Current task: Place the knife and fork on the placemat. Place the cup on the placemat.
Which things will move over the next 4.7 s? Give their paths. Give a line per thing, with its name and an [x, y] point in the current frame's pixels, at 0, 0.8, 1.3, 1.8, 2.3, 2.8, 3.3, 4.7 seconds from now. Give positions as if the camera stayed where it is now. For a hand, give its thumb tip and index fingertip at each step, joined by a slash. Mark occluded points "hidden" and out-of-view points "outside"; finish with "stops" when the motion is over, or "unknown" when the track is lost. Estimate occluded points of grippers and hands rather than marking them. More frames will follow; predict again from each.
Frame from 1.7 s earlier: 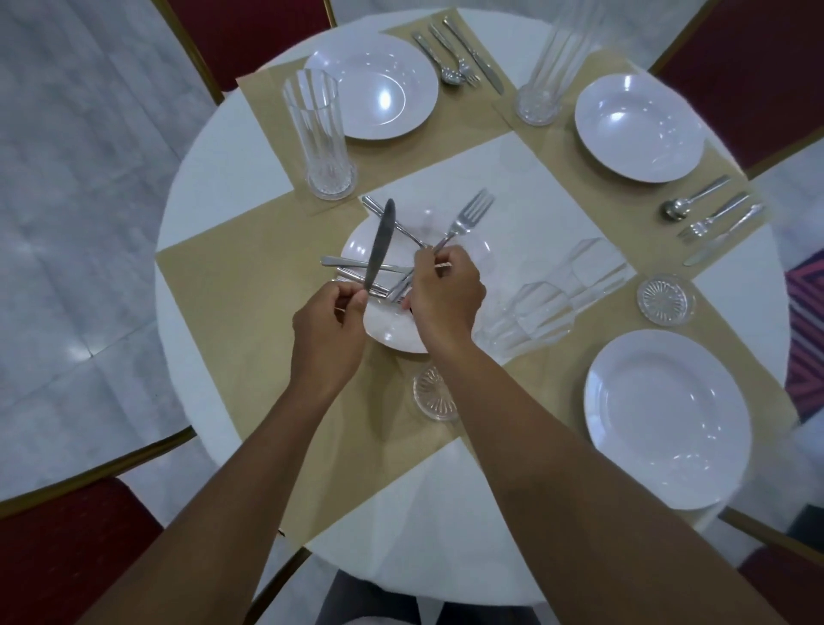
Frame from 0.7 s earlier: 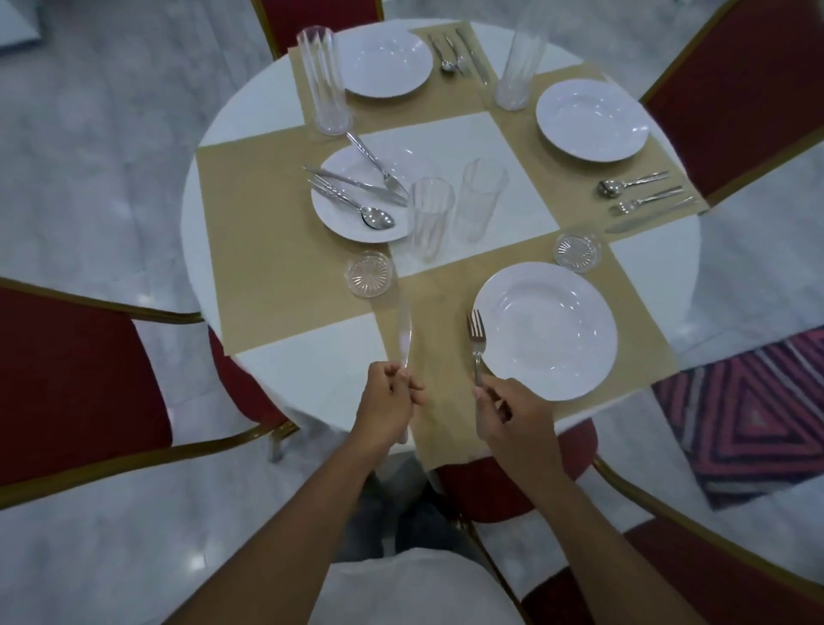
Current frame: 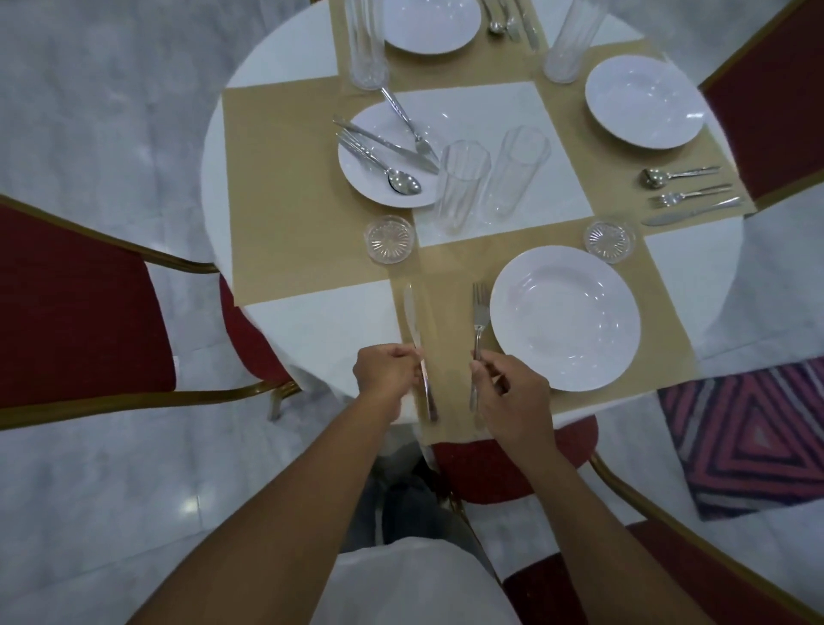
silver fork: [478, 345] [476, 340] [452, 354] stops
tall clear glass: [515, 174] [515, 174] [515, 174] [515, 174] [515, 174] [516, 172] [632, 179] [641, 214]
left hand: [420, 354]/[418, 354] [410, 335]/[401, 320] [420, 378]/[396, 310] [419, 380]/[396, 309] [465, 280]/[473, 257] [463, 270]/[486, 251] [473, 273]/[477, 255] [460, 276]/[471, 269]
right hand: [480, 362]/[474, 357] [476, 357]/[474, 348] [453, 355]/[449, 345] [450, 353]/[449, 352] [524, 253]/[522, 243] [499, 194]/[534, 162] [613, 188]/[655, 174] [558, 243]/[597, 238]

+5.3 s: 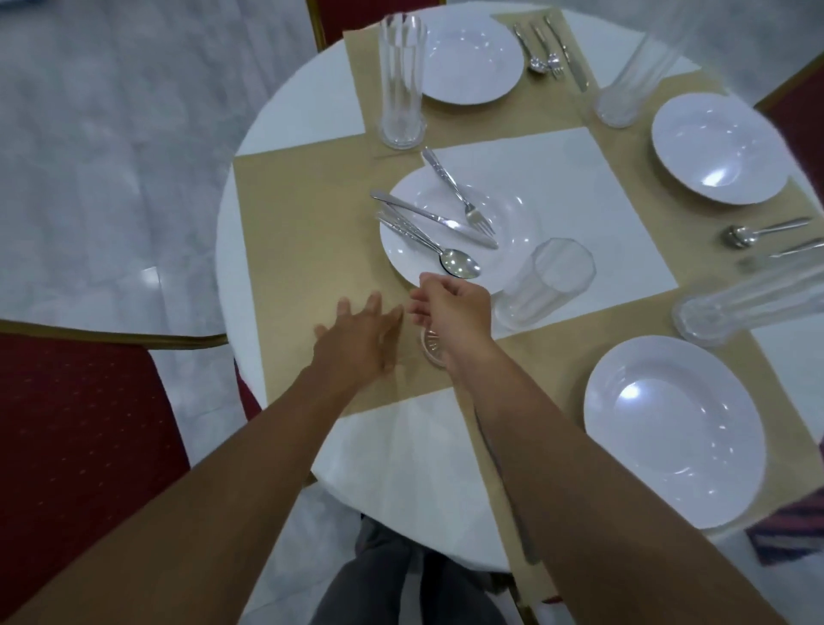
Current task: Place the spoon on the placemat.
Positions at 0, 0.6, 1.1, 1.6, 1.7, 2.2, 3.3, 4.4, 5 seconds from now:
silver spoon: [431, 244] [425, 237] [440, 269] [545, 428] [567, 456] [571, 479] [616, 500] stops
left hand: [385, 364]/[402, 312] [386, 363]/[399, 308] [392, 361]/[393, 333] [495, 504]/[464, 426] [505, 519]/[467, 432] [507, 525]/[469, 432] [594, 431]/[589, 416] [529, 467]/[523, 437] [534, 531]/[500, 467]
right hand: [423, 282]/[416, 284] [409, 237]/[407, 233] [421, 272]/[421, 278] [550, 445]/[546, 436] [569, 467]/[563, 456] [585, 478]/[571, 491] [717, 445]/[713, 425] [637, 480]/[629, 466] [535, 498]/[532, 474]

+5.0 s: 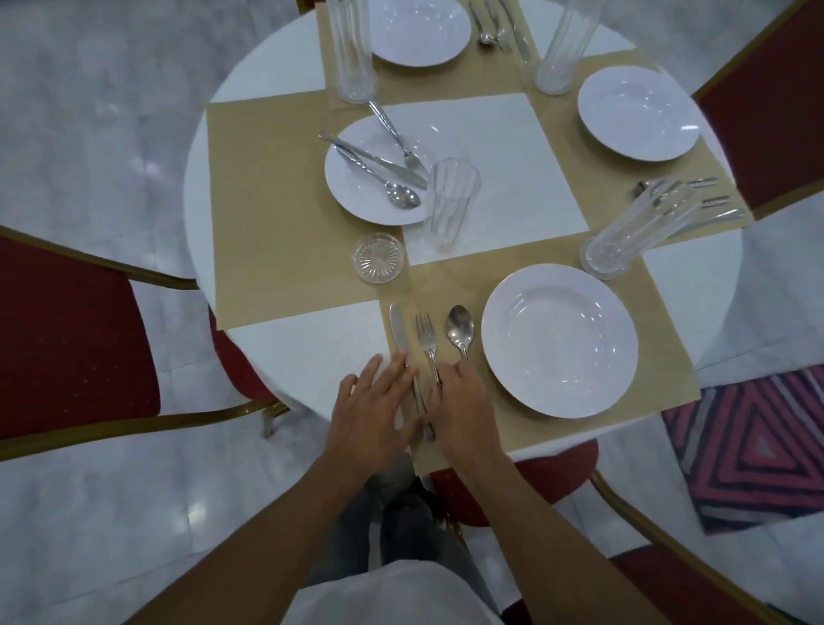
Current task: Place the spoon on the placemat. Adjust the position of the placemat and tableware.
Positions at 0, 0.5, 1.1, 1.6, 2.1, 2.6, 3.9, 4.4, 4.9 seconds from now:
left hand: [426, 407]/[409, 363] [411, 399]/[398, 353] [412, 401]/[396, 352] [412, 400]/[399, 354] [369, 403]/[361, 353] [213, 362]/[223, 320] [112, 157]/[151, 140] [134, 100]/[173, 96] [214, 94]/[251, 101]
right hand: [433, 386]/[435, 370] [466, 400]/[468, 385] [465, 395]/[465, 380] [443, 392]/[443, 388] [404, 383]/[401, 372] [236, 356]/[262, 324] [173, 199]/[209, 201] [174, 143]/[210, 154] [252, 131]/[286, 146]

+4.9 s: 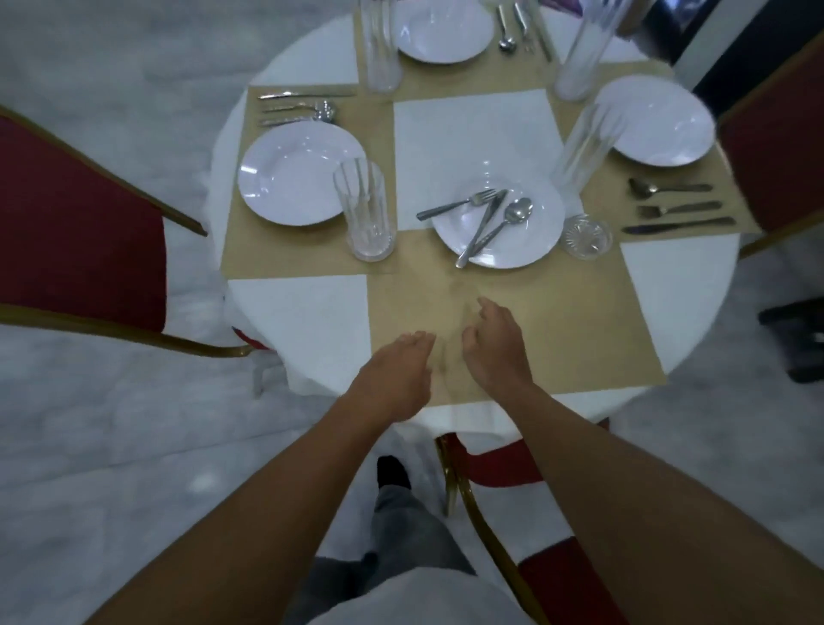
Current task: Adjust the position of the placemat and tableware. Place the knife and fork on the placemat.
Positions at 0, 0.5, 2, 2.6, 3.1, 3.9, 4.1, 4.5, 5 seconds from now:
white round plate: [497, 219] [497, 219] [516, 303] stops
silver table knife: [482, 228] [482, 228] [482, 228] [521, 308] [523, 303] [367, 309] [357, 305] [346, 298] [341, 274]
silver fork: [457, 204] [457, 204] [457, 204] [480, 318] [473, 305] [342, 312] [337, 315] [349, 319] [404, 336]
left hand: [428, 365]/[433, 327] [448, 217]/[453, 192] [451, 307]/[447, 295] [495, 306]/[475, 316] [474, 296]/[464, 313] [338, 306]/[334, 310] [331, 308]/[327, 311] [347, 315]/[343, 318] [400, 332]/[402, 337]
right hand: [472, 328]/[481, 300] [520, 259]/[551, 259] [586, 327]/[594, 298] [532, 311]/[532, 313] [527, 321]/[526, 334] [388, 331]/[383, 336] [386, 333]/[385, 332] [392, 330]/[392, 331] [466, 317]/[464, 314]

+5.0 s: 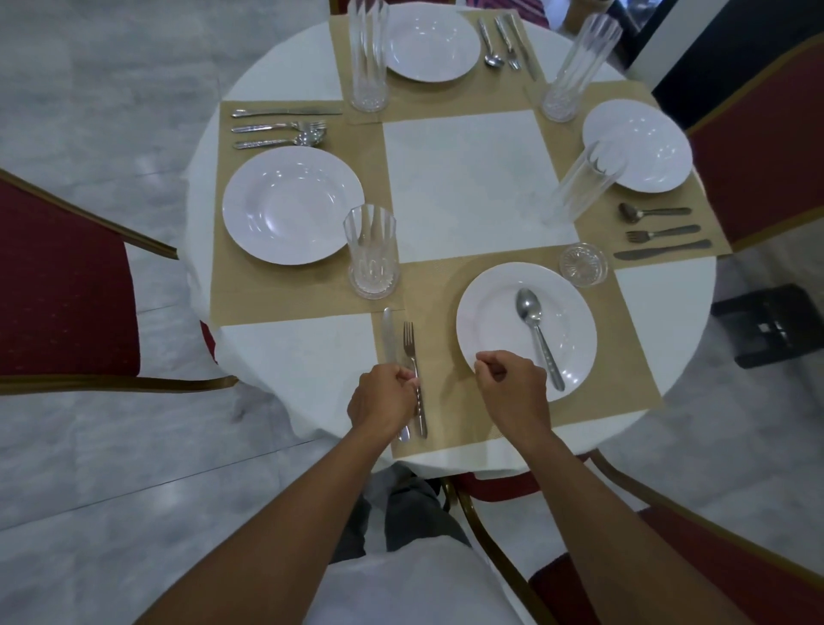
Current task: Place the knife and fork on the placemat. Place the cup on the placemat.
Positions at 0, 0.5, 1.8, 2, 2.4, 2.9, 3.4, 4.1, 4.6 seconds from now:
silver spoon: [539, 336] [539, 336] [442, 361] [439, 365] [440, 363] stops
tall clear glass: [583, 184] [583, 184] [583, 184] [583, 184] [583, 184] [583, 184] [583, 184] [621, 182] [629, 233]
left hand: [415, 377]/[417, 382] [411, 369]/[410, 375] [376, 377]/[369, 336] [376, 377]/[369, 336] [375, 376]/[370, 338] [453, 318]/[463, 312] [458, 274]/[473, 245] stops
right hand: [483, 361]/[479, 355] [474, 363]/[469, 350] [447, 372]/[449, 370] [444, 376]/[445, 383] [437, 391]/[442, 390] [507, 337]/[507, 340] [582, 235]/[594, 227] [604, 194]/[637, 187] [611, 244]/[646, 228]

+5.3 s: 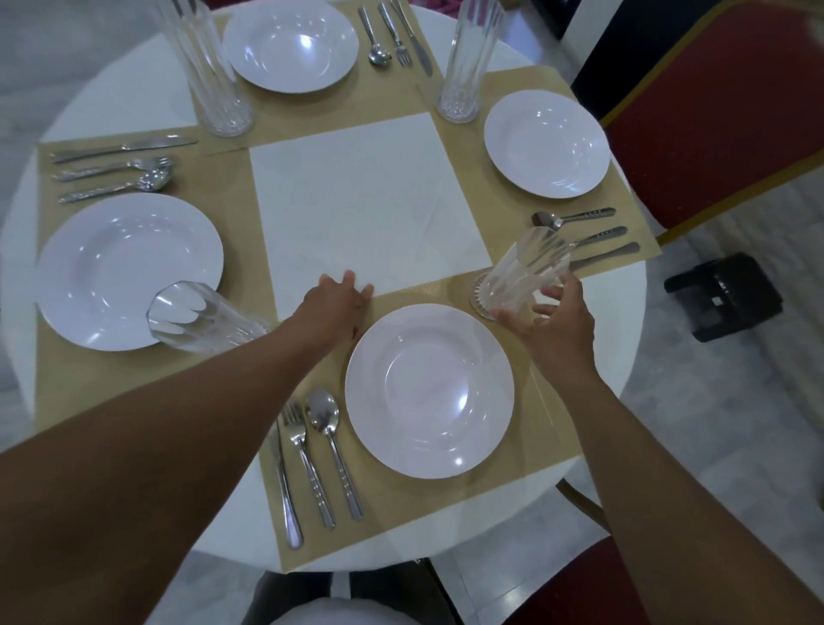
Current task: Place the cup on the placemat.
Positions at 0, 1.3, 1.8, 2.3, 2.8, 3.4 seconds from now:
left hand: [349, 325]/[365, 283] [288, 444]/[295, 415] [287, 516]/[276, 455] [290, 515]/[280, 453] [290, 515]/[279, 452] [273, 520]/[268, 461]
right hand: [495, 307]/[550, 275] [380, 453]/[373, 442] [313, 472]/[326, 487] [303, 492]/[304, 469] [308, 493]/[315, 466] [308, 494]/[309, 491]

